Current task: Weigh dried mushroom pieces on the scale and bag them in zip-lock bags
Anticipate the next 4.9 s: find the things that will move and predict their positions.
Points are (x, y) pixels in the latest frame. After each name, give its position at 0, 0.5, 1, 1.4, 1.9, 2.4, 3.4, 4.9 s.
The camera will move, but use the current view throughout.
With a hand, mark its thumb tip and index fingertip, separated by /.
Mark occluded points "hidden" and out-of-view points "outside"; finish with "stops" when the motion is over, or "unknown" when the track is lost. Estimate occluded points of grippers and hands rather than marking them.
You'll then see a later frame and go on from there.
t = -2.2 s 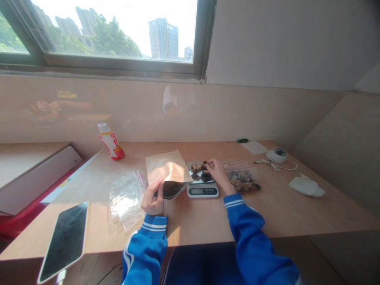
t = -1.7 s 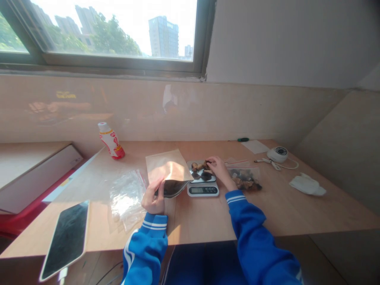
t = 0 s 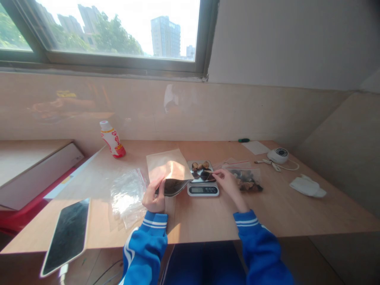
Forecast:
brown kraft paper pouch: (169, 170) (168, 170) (166, 162) stops
clear zip-lock bag: (129, 193) (129, 193) (129, 193) (129, 193) (129, 181) (195, 175) (180, 174) (183, 178)
left hand: (162, 182)/(162, 177) (162, 182)/(162, 177) (160, 177)/(160, 173) (147, 185)/(151, 174) (140, 181)/(136, 176) (199, 190)/(197, 174) (178, 183)/(174, 177) (179, 186)/(176, 183)
right hand: (214, 173)/(213, 175) (225, 170)/(222, 169) (228, 178)/(222, 177) (227, 181)/(222, 180) (223, 188)/(217, 187) (203, 183)/(202, 180) (206, 172)/(207, 170) (207, 171)/(203, 168)

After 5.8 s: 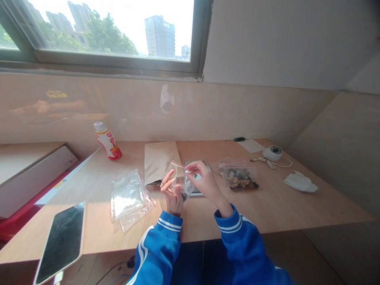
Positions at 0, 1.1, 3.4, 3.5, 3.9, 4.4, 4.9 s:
clear zip-lock bag: (181, 180) (176, 181) (178, 182) (181, 184) (194, 192) (198, 198) (198, 196)
small pile of dried mushroom pieces: (186, 185) (180, 194) (179, 187) (181, 193) (200, 202) (201, 206) (200, 205)
right hand: (188, 172)/(187, 169) (191, 162)/(191, 153) (175, 193)/(187, 169) (182, 189)/(191, 171) (207, 192)/(201, 186) (216, 186)/(210, 185) (219, 189)/(213, 186)

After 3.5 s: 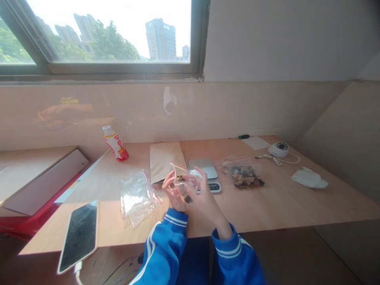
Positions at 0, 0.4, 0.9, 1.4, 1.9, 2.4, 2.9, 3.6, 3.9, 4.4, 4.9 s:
clear zip-lock bag: (185, 182) (198, 189) (202, 195) (201, 193) (206, 193) stops
small pile of dried mushroom pieces: (184, 188) (201, 195) (202, 199) (201, 197) (205, 197) (207, 197) stops
left hand: (173, 189)/(173, 179) (186, 181)/(182, 172) (183, 182)/(185, 184) (179, 181)/(182, 181) (183, 182)/(182, 182) (185, 185)/(185, 184) (188, 183)/(186, 181) (190, 182)/(189, 182) (193, 183)/(191, 181) stops
right hand: (186, 186)/(194, 169) (210, 188)/(205, 184) (220, 183)/(214, 182) (223, 186)/(217, 184) (229, 186)/(225, 185) (230, 187)/(227, 186) (225, 188)/(224, 183) (229, 188)/(227, 187) (230, 188)/(227, 186) (225, 187)/(222, 184) (225, 188)/(223, 186)

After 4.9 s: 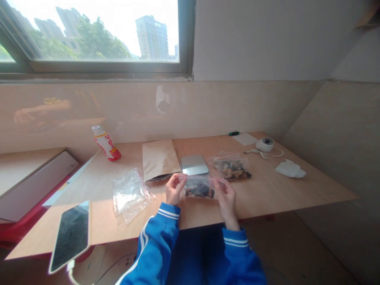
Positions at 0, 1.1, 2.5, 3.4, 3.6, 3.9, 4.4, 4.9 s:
clear zip-lock bag: (199, 187) (198, 188) (198, 189) (197, 190) (196, 190) (196, 191) (195, 191) (225, 186)
small pile of dried mushroom pieces: (199, 190) (198, 191) (198, 192) (198, 193) (196, 193) (196, 195) (195, 194) (225, 192)
left hand: (185, 179)/(185, 178) (189, 179)/(188, 179) (192, 182)/(190, 183) (196, 187)/(194, 185) (196, 187)/(195, 186) (195, 186)/(194, 187) (194, 185)/(191, 190) (186, 179)/(192, 181)
right hand: (215, 181)/(213, 180) (210, 182)/(209, 181) (205, 185)/(202, 183) (202, 186)/(200, 184) (199, 187)/(198, 184) (197, 186)/(197, 186) (202, 184)/(198, 188) (231, 171)/(231, 171)

